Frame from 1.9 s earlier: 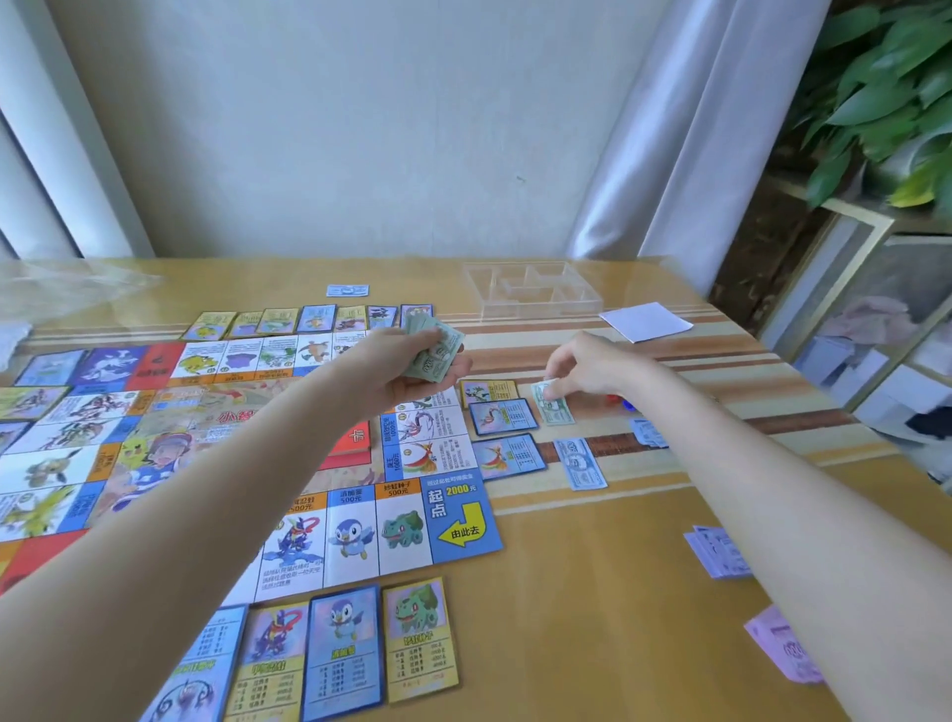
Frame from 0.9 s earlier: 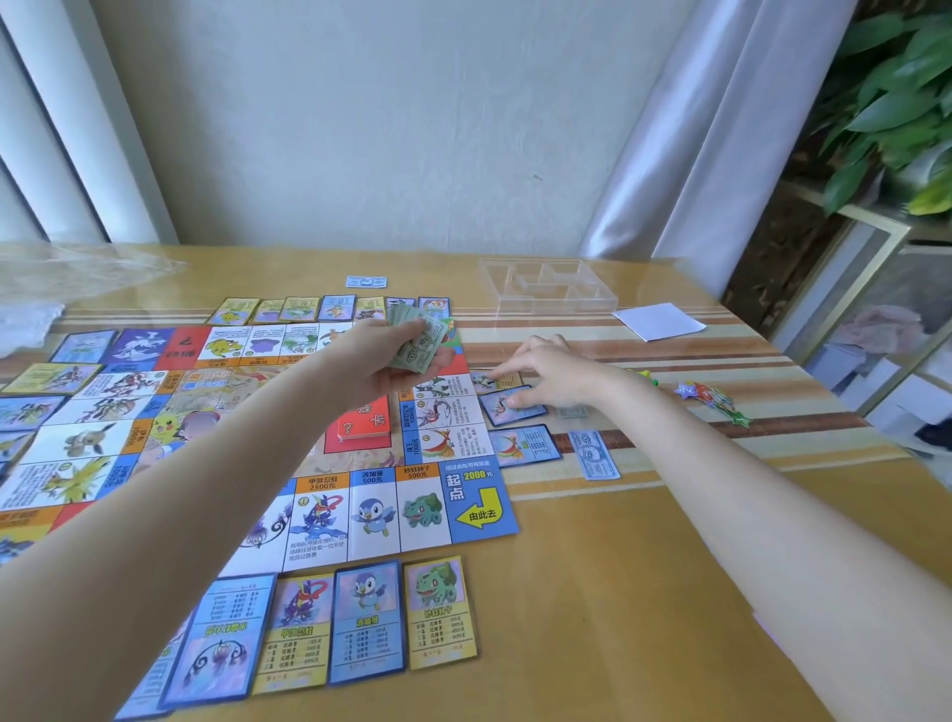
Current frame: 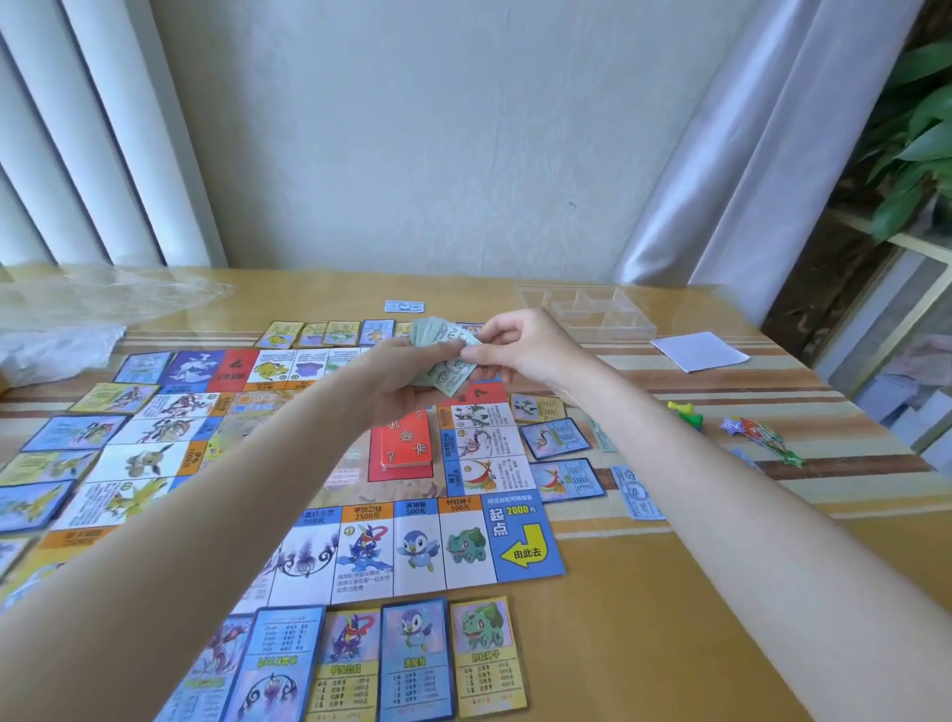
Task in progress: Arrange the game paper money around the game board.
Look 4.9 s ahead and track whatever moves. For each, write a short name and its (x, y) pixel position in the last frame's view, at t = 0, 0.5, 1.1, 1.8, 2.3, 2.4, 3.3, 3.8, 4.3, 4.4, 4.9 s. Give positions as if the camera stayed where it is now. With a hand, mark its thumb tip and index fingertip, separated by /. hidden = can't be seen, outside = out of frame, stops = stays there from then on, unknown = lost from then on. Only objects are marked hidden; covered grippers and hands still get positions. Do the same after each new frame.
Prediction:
stack of green paper money: (440, 351) (272, 288) (252, 309) outside outside outside (312, 523) (540, 464) (763, 497) (766, 495) (756, 500)
green banknote: hidden (363, 283) (355, 304) stops
left hand: (464, 345)/(468, 353) (284, 279)/(292, 287) (245, 302)/(257, 308) outside outside outside (322, 570)/(325, 573) (571, 511)/(577, 524) (731, 486)/(711, 498) (779, 528)/(728, 535) (825, 618)/(794, 543)
right hand: (459, 358)/(471, 354) (380, 288)/(385, 288) (339, 260)/(343, 270) (14, 379)/(28, 380) outside/(1, 394) outside outside (576, 469)/(555, 450) (801, 503)/(786, 479) (789, 506)/(777, 483) (814, 552)/(784, 546)

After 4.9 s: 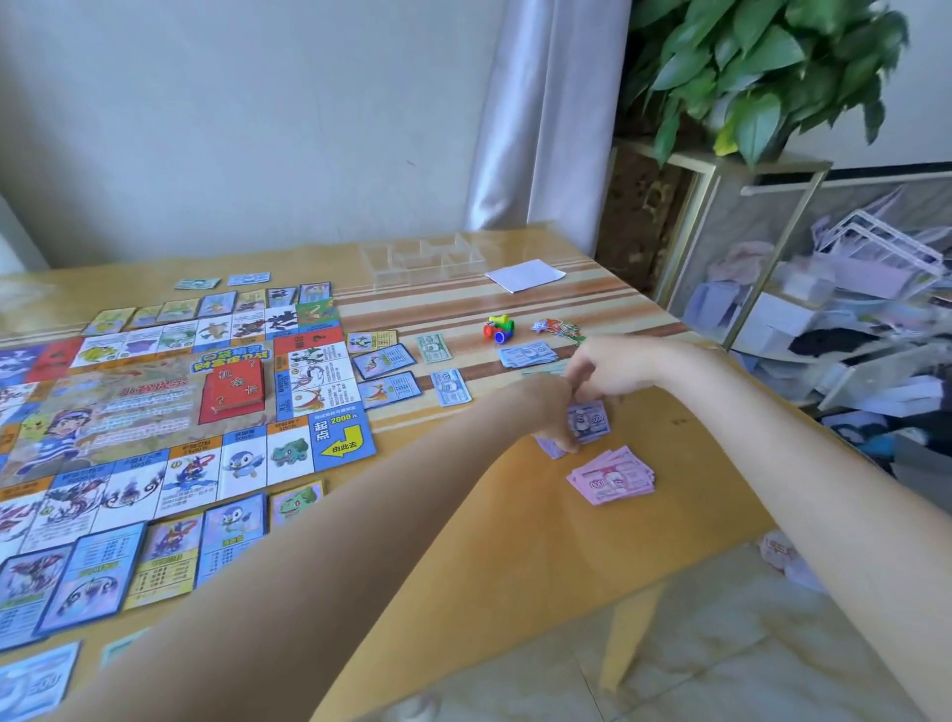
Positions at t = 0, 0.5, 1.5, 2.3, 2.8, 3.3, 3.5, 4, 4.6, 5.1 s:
stack of purple paper money: (580, 426) (512, 345) (287, 313) (188, 282) (138, 292) (84, 274) outside outside outside outside
purple banknote: hidden hidden hidden (243, 266) (295, 273) stops
left hand: (580, 441)/(569, 398) (519, 375)/(520, 363) (295, 301)/(309, 316) (197, 269)/(205, 276) (148, 282)/(156, 285) (109, 269)/(109, 268) (30, 280)/(24, 275) outside outside (27, 424)/(37, 440)
right hand: (576, 398)/(559, 401) (519, 336)/(535, 327) (421, 304)/(419, 306) (260, 264)/(265, 260) (320, 270)/(315, 272) (92, 263)/(122, 270) (11, 284)/(37, 281) outside outside (30, 445)/(13, 410)

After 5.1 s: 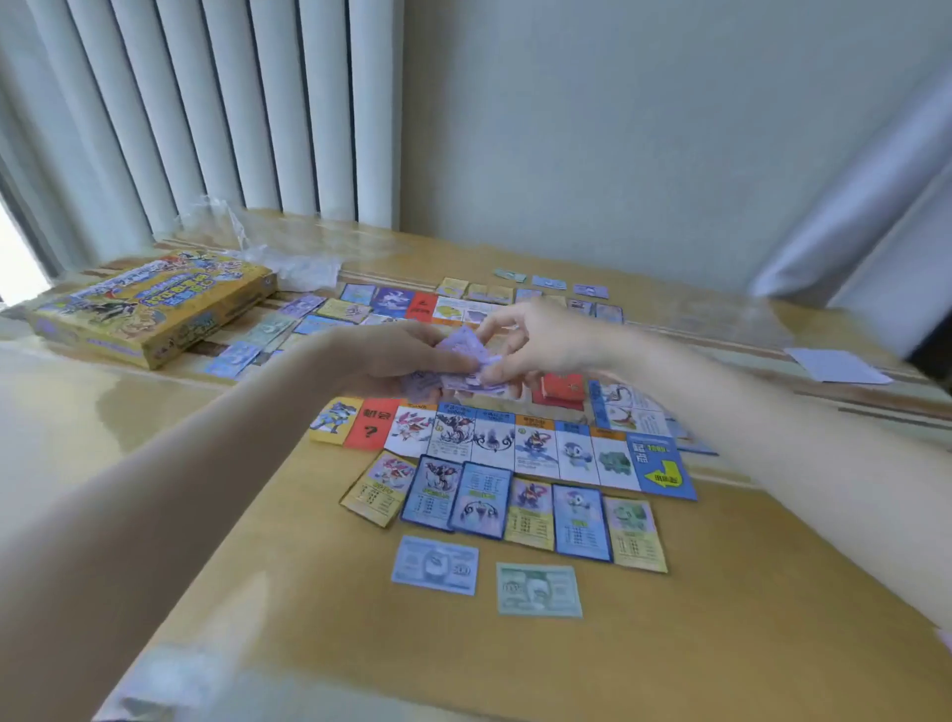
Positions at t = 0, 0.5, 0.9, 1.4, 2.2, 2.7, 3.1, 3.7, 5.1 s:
stack of purple paper money: (458, 359) (597, 480) (628, 483) (780, 465) outside outside outside outside outside
left hand: (477, 364)/(480, 379) (603, 467)/(590, 478) (630, 466)/(625, 462) (755, 490)/(743, 487) (924, 586)/(907, 508) (924, 587)/(898, 522) (903, 541)/(888, 502) (904, 564)/(895, 523) unknown
right hand: (480, 381)/(472, 351) (634, 568)/(641, 556) (639, 492)/(643, 468) (725, 434)/(706, 418) outside/(949, 539) (933, 558)/(929, 543) (943, 586)/(924, 539) (947, 586)/(922, 541) unknown

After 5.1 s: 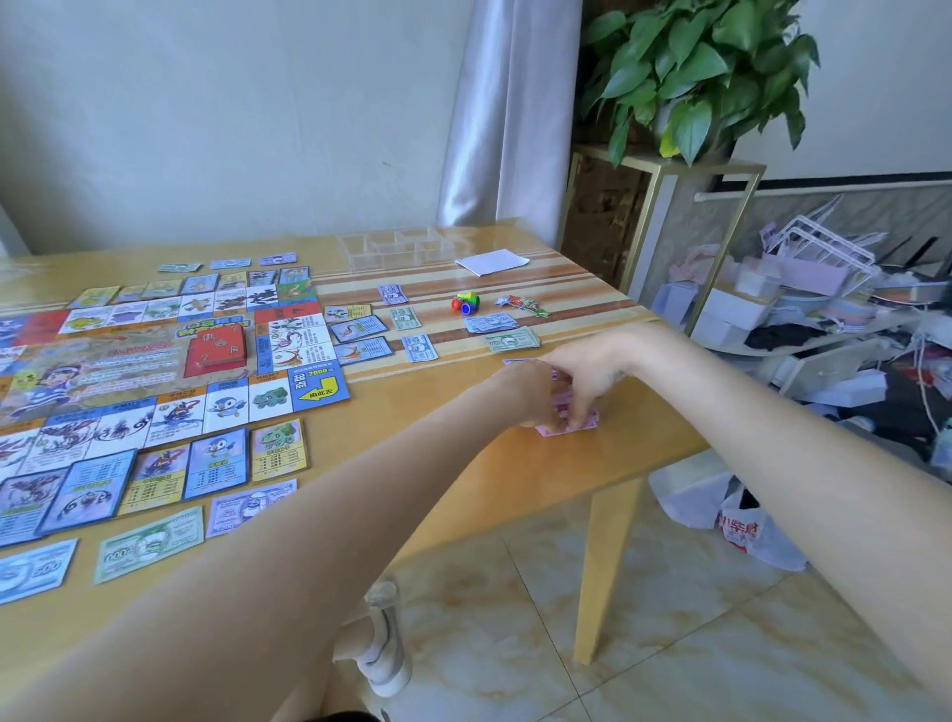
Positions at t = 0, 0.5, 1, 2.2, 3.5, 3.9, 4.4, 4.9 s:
stack of pink paper money: hidden (574, 413) (555, 391) (341, 331) (128, 247) (30, 259) (66, 275) (44, 280)
pink banknote: hidden hidden hidden (435, 369) (432, 389) hidden hidden hidden
pink banknote: hidden hidden hidden hidden (185, 230) (121, 253) (120, 274) (95, 271)

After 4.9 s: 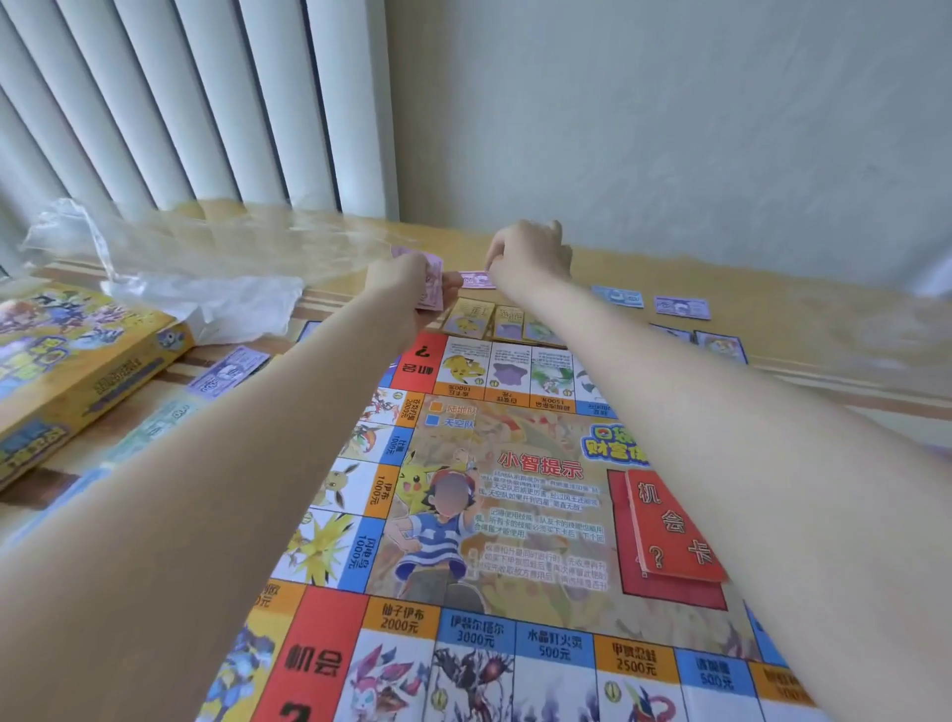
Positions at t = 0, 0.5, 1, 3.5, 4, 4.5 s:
stack of pink paper money: (425, 278) (290, 297) outside outside outside outside
pink banknote: hidden hidden (17, 488) outside stops
left hand: (426, 278)/(428, 264) (323, 307)/(329, 296) outside unknown
right hand: (512, 256)/(489, 264) (323, 301)/(344, 284) (87, 458)/(71, 456) outside outside outside

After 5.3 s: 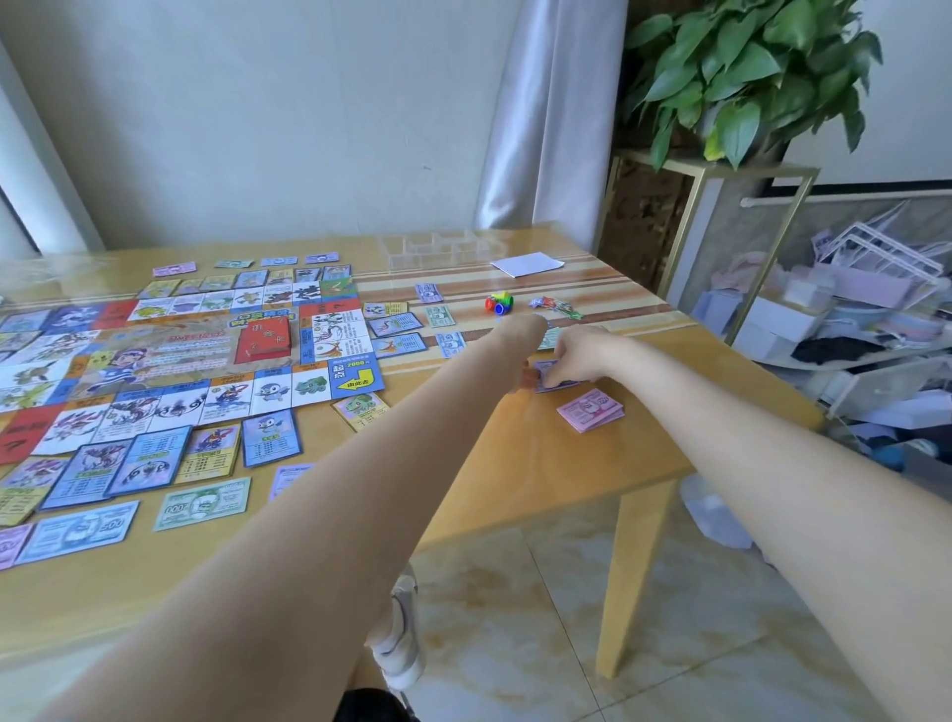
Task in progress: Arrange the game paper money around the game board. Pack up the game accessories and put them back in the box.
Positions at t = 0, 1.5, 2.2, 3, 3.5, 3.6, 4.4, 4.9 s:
yellow game box: outside outside outside outside outside outside (284, 94) (296, 100)
white paper sheet: (527, 263) (527, 263) hidden hidden hidden hidden (520, 249) (485, 233)
left hand: (538, 335)/(543, 348) (244, 290)/(244, 285) outside outside unknown
right hand: (542, 385)/(572, 371) (231, 318)/(258, 324) outside outside unknown

